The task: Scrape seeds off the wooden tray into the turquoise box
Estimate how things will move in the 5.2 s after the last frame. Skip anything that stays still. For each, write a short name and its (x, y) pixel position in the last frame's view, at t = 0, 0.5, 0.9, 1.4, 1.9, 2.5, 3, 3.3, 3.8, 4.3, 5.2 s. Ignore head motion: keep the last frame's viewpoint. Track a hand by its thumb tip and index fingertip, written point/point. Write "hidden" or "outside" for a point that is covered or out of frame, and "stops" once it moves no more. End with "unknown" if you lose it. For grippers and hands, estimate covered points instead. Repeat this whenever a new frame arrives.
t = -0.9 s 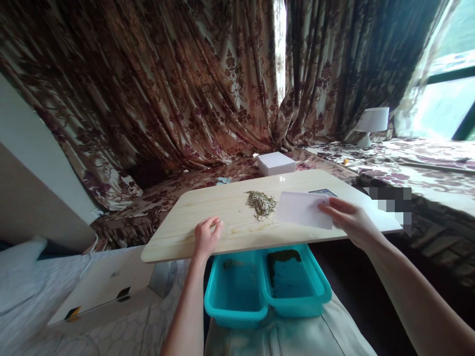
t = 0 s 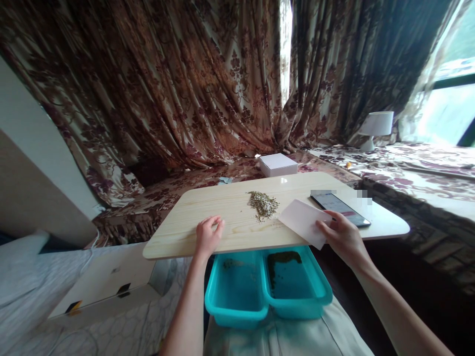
white scraper card: (304, 222) (281, 233) (265, 247) (262, 246) (295, 203) (282, 206) (287, 214) (284, 213) (294, 217) (305, 223) (305, 224)
right hand: (316, 220)/(318, 211) (292, 230)/(291, 221) (274, 239)/(274, 232) (272, 241)/(271, 232) (307, 204)/(308, 202) (296, 207)/(291, 202) (304, 211)/(297, 208) (300, 210)/(295, 208) (310, 212)/(305, 210) (322, 218)/(317, 216) (324, 223)/(318, 218)

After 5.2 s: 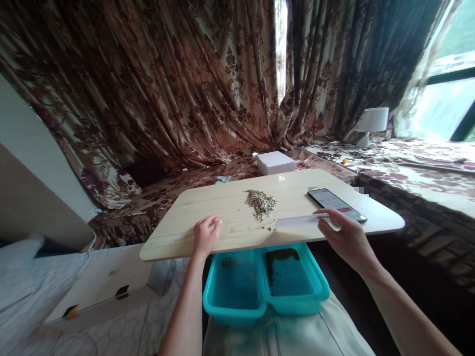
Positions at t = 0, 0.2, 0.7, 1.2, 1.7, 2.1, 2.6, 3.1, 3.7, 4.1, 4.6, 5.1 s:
white scraper card: (301, 221) (299, 220) (297, 220) (301, 221) (300, 231) (300, 231) (291, 218) (289, 221) (296, 225) (294, 220) stops
right hand: (321, 220)/(315, 215) (318, 219)/(312, 215) (315, 217)/(309, 214) (319, 219)/(314, 215) (319, 224)/(313, 220) (320, 225)/(313, 220) (309, 217)/(302, 213) (308, 218)/(301, 214) (314, 221)/(308, 216) (312, 218)/(306, 212) stops

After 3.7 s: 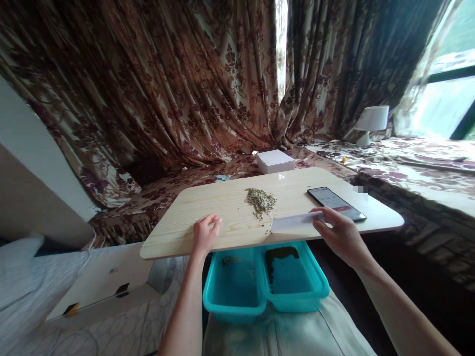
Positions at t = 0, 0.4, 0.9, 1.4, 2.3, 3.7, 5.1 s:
white scraper card: (296, 223) (294, 218) (292, 221) (293, 218) (292, 215) (281, 217) (299, 217)
right hand: (314, 219)/(308, 214) (312, 216)/(305, 211) (310, 217)/(304, 213) (312, 216)/(306, 211) (309, 212)/(303, 207) (298, 213)/(292, 210) (316, 216)/(313, 212)

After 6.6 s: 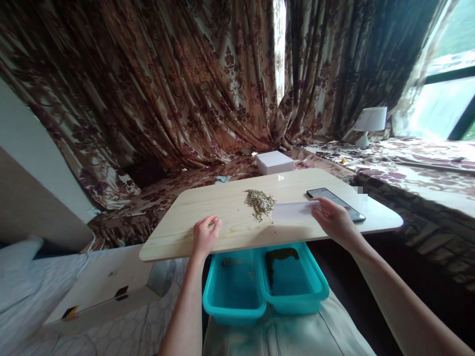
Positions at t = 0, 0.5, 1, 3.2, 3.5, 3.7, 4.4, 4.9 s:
white scraper card: (296, 213) (297, 218) (312, 225) (258, 244) (259, 243) (276, 225) (261, 236) (292, 212)
right hand: (312, 209)/(307, 204) (314, 214)/(309, 209) (331, 225)/(327, 217) (269, 245)/(264, 239) (274, 244)/(268, 239) (291, 230)/(286, 223) (275, 239)/(268, 234) (305, 213)/(303, 210)

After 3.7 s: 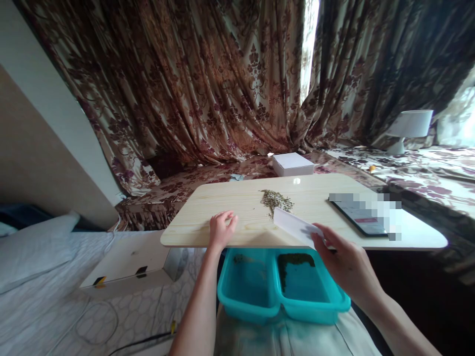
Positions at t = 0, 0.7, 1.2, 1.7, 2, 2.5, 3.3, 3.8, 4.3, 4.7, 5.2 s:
white scraper card: (298, 228) (281, 237) (315, 217) (314, 212) (307, 210) (305, 210) (303, 212) (312, 219) (308, 217) (311, 220) (319, 225)
left hand: (236, 215)/(233, 209) (236, 215)/(233, 209) (237, 216)/(237, 215) stops
right hand: (315, 235)/(308, 227) (297, 242)/(288, 236) (331, 219)/(329, 216) (333, 211)/(327, 206) (326, 209)/(319, 205) (321, 209)/(314, 205) (322, 210)/(314, 205) (332, 214)/(325, 210) (328, 213)/(322, 210) (332, 215)/(324, 212) (339, 219)/(334, 216)

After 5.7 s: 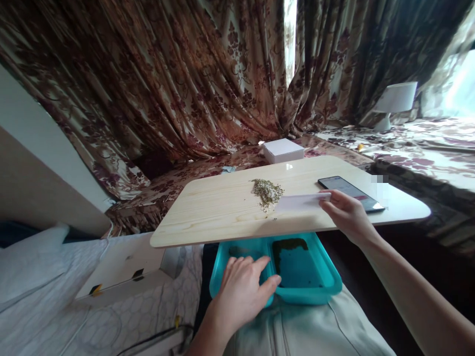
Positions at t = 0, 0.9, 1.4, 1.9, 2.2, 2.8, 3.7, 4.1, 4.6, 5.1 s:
white scraper card: (302, 204) (297, 189) (299, 189) (301, 196) (303, 202) (297, 209) (300, 200) (299, 202) (294, 201) (300, 203)
turquoise two-compartment box: (273, 271) (283, 264) (276, 266) (275, 275) (273, 278) (270, 283) (271, 286) stops
left hand: (276, 273)/(272, 262) (278, 249)/(281, 256) (275, 257)/(276, 258) (273, 273)/(280, 273) (270, 284)/(280, 285) (269, 290)/(277, 290) (265, 290)/(273, 294) stops
right hand: (319, 201)/(316, 195) (309, 190)/(309, 190) (309, 186)/(311, 189) unknown

